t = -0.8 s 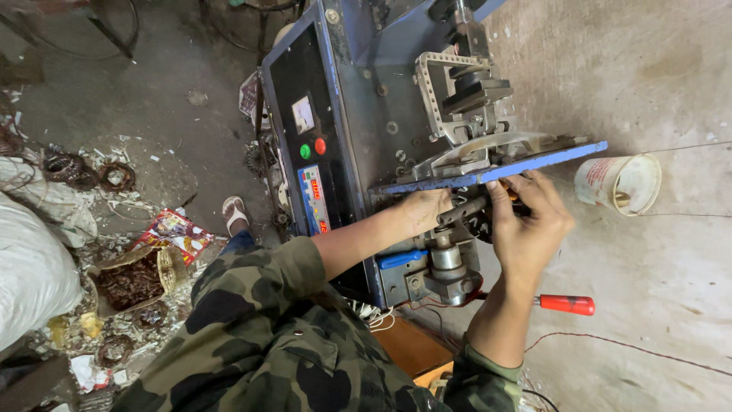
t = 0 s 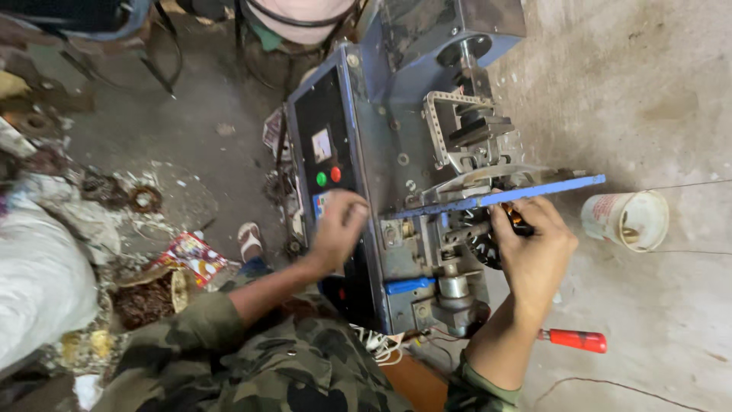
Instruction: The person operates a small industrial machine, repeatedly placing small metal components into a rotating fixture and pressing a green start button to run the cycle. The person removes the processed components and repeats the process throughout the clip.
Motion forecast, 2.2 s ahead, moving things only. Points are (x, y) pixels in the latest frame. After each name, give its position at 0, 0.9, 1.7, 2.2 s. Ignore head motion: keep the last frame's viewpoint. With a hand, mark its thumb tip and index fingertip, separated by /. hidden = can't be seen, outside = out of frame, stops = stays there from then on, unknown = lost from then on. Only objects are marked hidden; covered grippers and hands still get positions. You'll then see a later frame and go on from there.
left hand: (365, 214)/(361, 203) (392, 227)/(406, 227) (477, 205)/(488, 198) (476, 210)/(490, 204)

